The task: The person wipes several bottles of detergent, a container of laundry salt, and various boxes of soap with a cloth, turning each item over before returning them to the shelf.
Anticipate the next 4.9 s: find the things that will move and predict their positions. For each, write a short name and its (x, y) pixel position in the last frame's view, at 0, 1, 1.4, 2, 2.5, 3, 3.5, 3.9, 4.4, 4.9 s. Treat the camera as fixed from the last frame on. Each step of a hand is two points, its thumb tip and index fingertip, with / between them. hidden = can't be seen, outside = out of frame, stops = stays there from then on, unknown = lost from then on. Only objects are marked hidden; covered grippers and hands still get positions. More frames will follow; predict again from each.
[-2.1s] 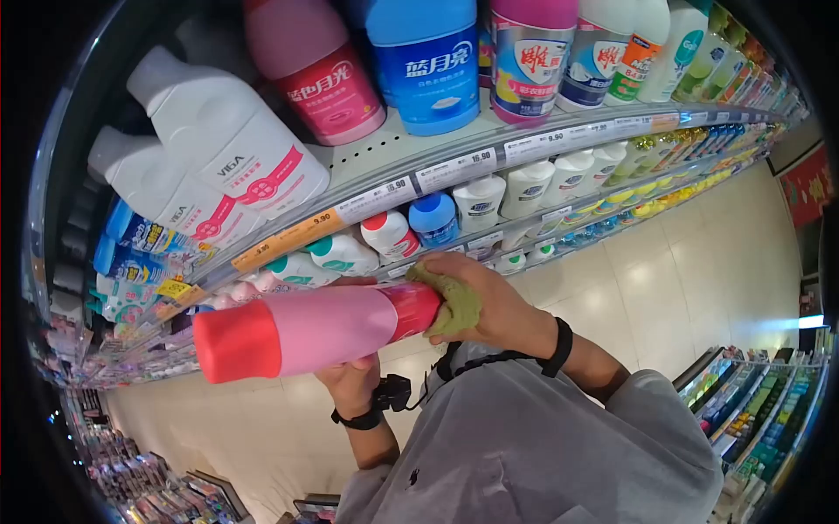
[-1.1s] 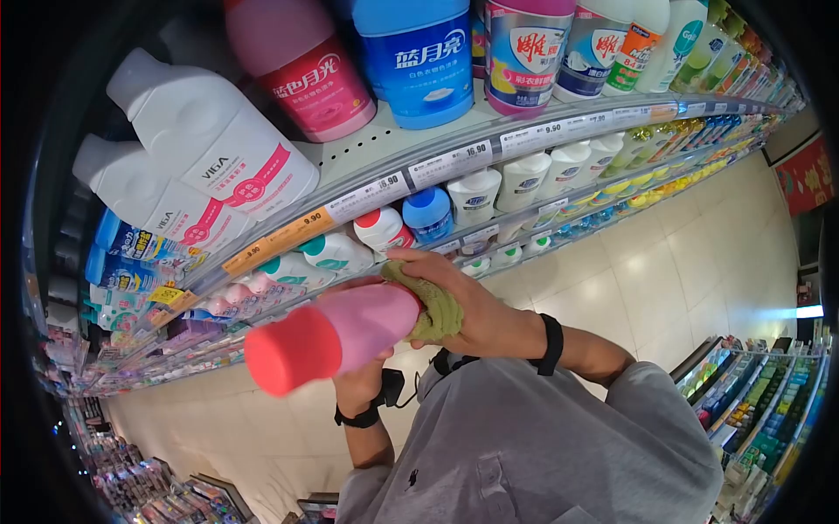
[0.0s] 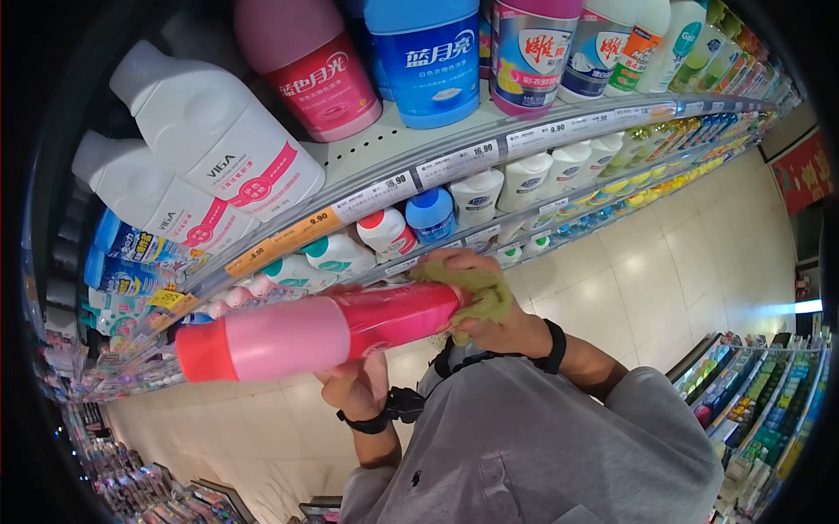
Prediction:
pink detergent bottle with red cap: (334, 330) (276, 348) (266, 350) (365, 338) (400, 325) (360, 345) (371, 267) (355, 175) (331, 78) (304, 68)
green cloth: (480, 293) (407, 367) (391, 355) (452, 327) (469, 298) (468, 267) (490, 305) (476, 231) (415, 155) (384, 136)
left hand: (337, 372)/(314, 293) (255, 405)/(245, 310) (297, 389)/(288, 314) (409, 360)/(375, 313) (429, 332)/(396, 286) (403, 352)/(345, 287) (363, 238)/(305, 247) (376, 218)/(282, 146) (326, 138)/(249, 101) (329, 139)/(244, 96)
right hand: (456, 334)/(447, 258) (391, 384)/(371, 322) (370, 389)/(351, 318) (420, 366)/(411, 289) (441, 353)/(424, 259) (442, 313)/(438, 250) (437, 318)/(423, 205) (415, 255)/(417, 141) (391, 188)/(407, 83) (369, 158)/(377, 72)

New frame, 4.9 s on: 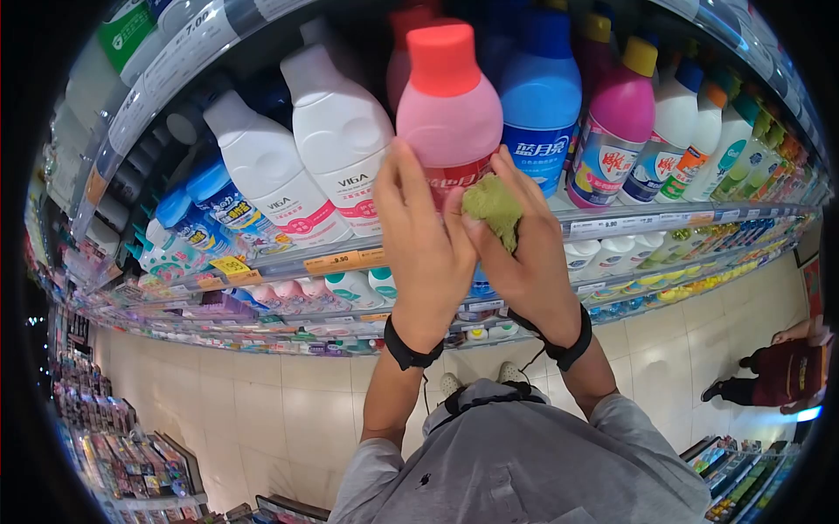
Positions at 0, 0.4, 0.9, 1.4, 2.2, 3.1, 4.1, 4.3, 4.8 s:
green cloth: (494, 207) (492, 207) (496, 212) (478, 242) (401, 243) (439, 277) (390, 367) (369, 382) (365, 381)
white VIGA bottle: (343, 147) (343, 147) (343, 147) (343, 147) (345, 141) (330, 203) (305, 347) (316, 351) (305, 357)
left hand: (454, 195)/(404, 140) (467, 227)/(445, 166) (481, 223)/(463, 188) (367, 238)/(320, 209) (345, 231)/(311, 196) (386, 229)/(335, 191) (338, 390)/(325, 316) (326, 394)/(338, 325) (335, 399)/(330, 340)
right hand: (480, 220)/(500, 157) (472, 222)/(483, 173) (477, 225)/(482, 186) (459, 274)/(448, 213) (377, 270)/(374, 220) (407, 317)/(410, 250) (366, 386)/(378, 324) (347, 396)/(364, 337) (345, 399)/(342, 335)

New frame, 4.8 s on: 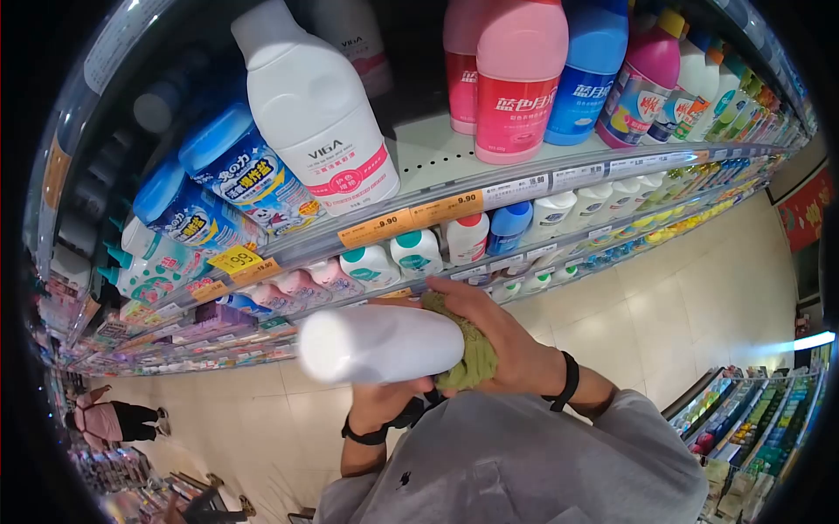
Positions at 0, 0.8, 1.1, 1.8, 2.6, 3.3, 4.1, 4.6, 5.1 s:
green cloth: (472, 351) (474, 329) (496, 309) (493, 343) (497, 289) (478, 340) (521, 272) (527, 287) (504, 219)
white VIGA bottle: (393, 343) (362, 322) (357, 313) (355, 339) (355, 352) (404, 358) (372, 320) (451, 227) (435, 113)
left hand: (444, 384)/(411, 315) (387, 365)/(357, 286) (339, 362)/(331, 276) (351, 396)/(328, 298) (377, 400)/(325, 320) (451, 361)/(394, 309) (447, 335)/(366, 246) (439, 220)/(385, 161) (461, 169)/(366, 125)
right hand: (441, 383)/(440, 301) (455, 354)/(446, 288) (482, 362)/(470, 257) (459, 374)/(462, 281) (505, 325)/(473, 234) (453, 381)/(446, 297) (519, 288)/(508, 243) (515, 286)/(508, 192) (513, 237)/(506, 147)

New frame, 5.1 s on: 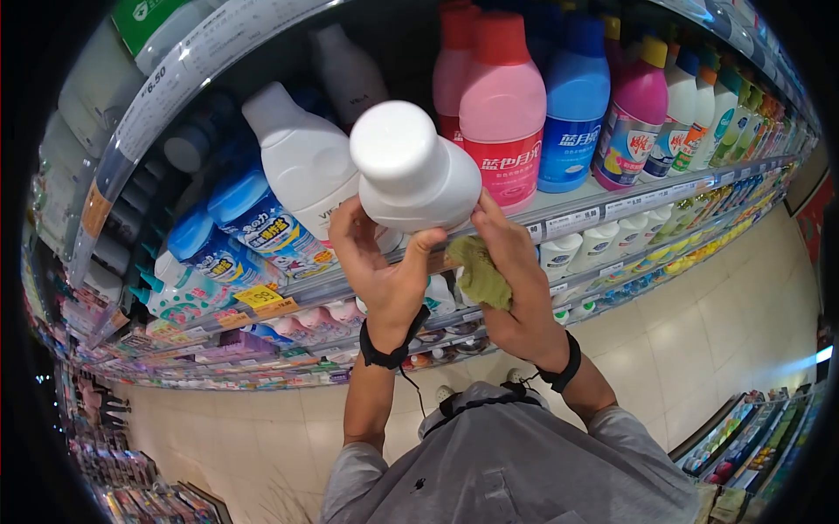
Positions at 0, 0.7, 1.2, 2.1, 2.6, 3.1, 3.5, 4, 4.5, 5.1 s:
green cloth: (480, 275) (466, 240) (467, 233) (457, 233) (460, 209) (432, 159) (436, 170) (472, 246) (459, 252) (394, 250)
white VIGA bottle: (419, 181) (410, 143) (403, 137) (400, 134) (402, 136) (387, 144) (389, 144) (404, 148) (407, 165) (407, 165)
left hand: (444, 231)/(361, 195) (434, 238)/(380, 188) (446, 263)/(405, 207) (454, 261)/(395, 216) (453, 272)/(418, 221) (440, 276)/(420, 235) (430, 275)/(414, 234) (435, 273)/(402, 231) (432, 268)/(408, 232) (331, 262)/(278, 227)
right hand: (493, 289)/(477, 213) (457, 255)/(457, 184) (459, 252)/(454, 197) (448, 247)/(441, 203) (448, 221)/(438, 177) (416, 175)/(414, 138) (422, 180)/(419, 151) (461, 256)/(458, 225) (455, 261)/(445, 241) (392, 263)/(369, 221)

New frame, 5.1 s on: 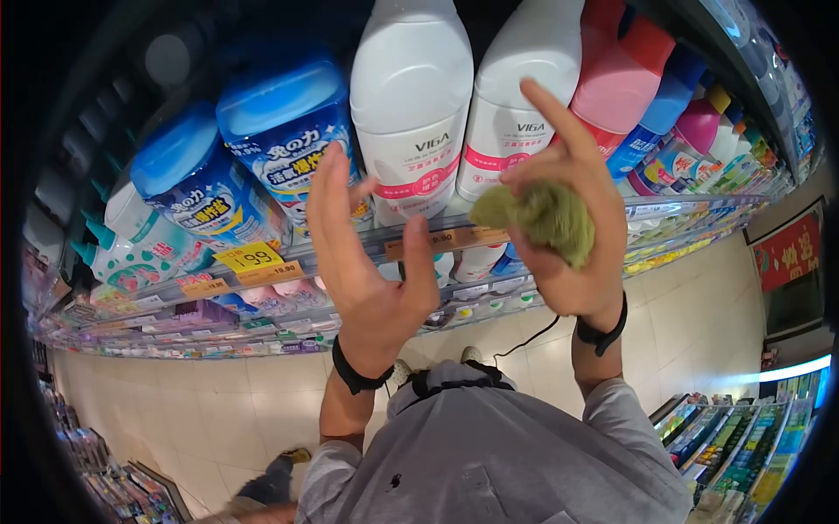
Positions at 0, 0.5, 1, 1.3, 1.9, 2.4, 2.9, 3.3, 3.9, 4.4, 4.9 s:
green cloth: (544, 219) (514, 168) (549, 272) (594, 258) (494, 351) (498, 363) (487, 366) (528, 362) (532, 381) (535, 383) (545, 384)
white VIGA bottle: (412, 105) (423, 103) (455, 129) (363, 188) (379, 359) (393, 367) (389, 359) (459, 366) (463, 379) (467, 381) (477, 375)
left hand: (407, 219)/(347, 154) (419, 212)/(345, 147) (467, 207)/(379, 138) (450, 234)/(358, 178) (443, 404)/(369, 309) (461, 403)/(401, 321) (444, 399)/(407, 336) (484, 400)/(448, 341) (490, 410)/(446, 362) (491, 409)/(449, 364) (484, 396)/(465, 357)
right hand: (526, 233)/(523, 176) (496, 187)/(478, 145) (514, 282)/(526, 246) (573, 279)/(578, 219) (469, 396)/(468, 291) (473, 398)/(474, 322) (463, 400)/(458, 326) (500, 405)/(492, 315) (503, 419)/(501, 335) (501, 420)/(517, 340) (502, 415)/(529, 335)

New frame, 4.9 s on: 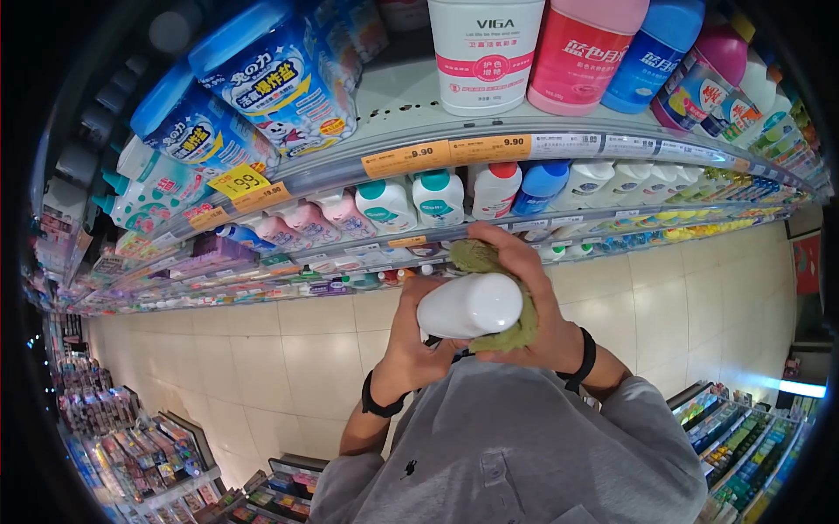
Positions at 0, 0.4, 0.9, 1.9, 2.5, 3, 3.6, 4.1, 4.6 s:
green cloth: (518, 321) (483, 303) (479, 303) (493, 305) (504, 243) (476, 279) (477, 278) (504, 246) (502, 243)
white VIGA bottle: (459, 308) (427, 288) (423, 296) (396, 272) (396, 264) (409, 263) (398, 270) (410, 231) (358, 271)
left hand: (468, 334)/(445, 285) (453, 335)/(405, 259) (449, 337)/(415, 274) (438, 330)/(405, 257) (412, 322)/(380, 202) (451, 310)/(429, 249) (443, 305)/(411, 255) (436, 299)/(395, 220) (450, 313)/(394, 213)
right hand: (468, 353)/(495, 253) (455, 333)/(454, 247) (444, 340)/(452, 249) (460, 333)/(463, 257) (494, 255)/(468, 246) (458, 300)/(455, 235) (456, 299)/(454, 232) (490, 235)/(466, 227) (485, 262)/(472, 225)

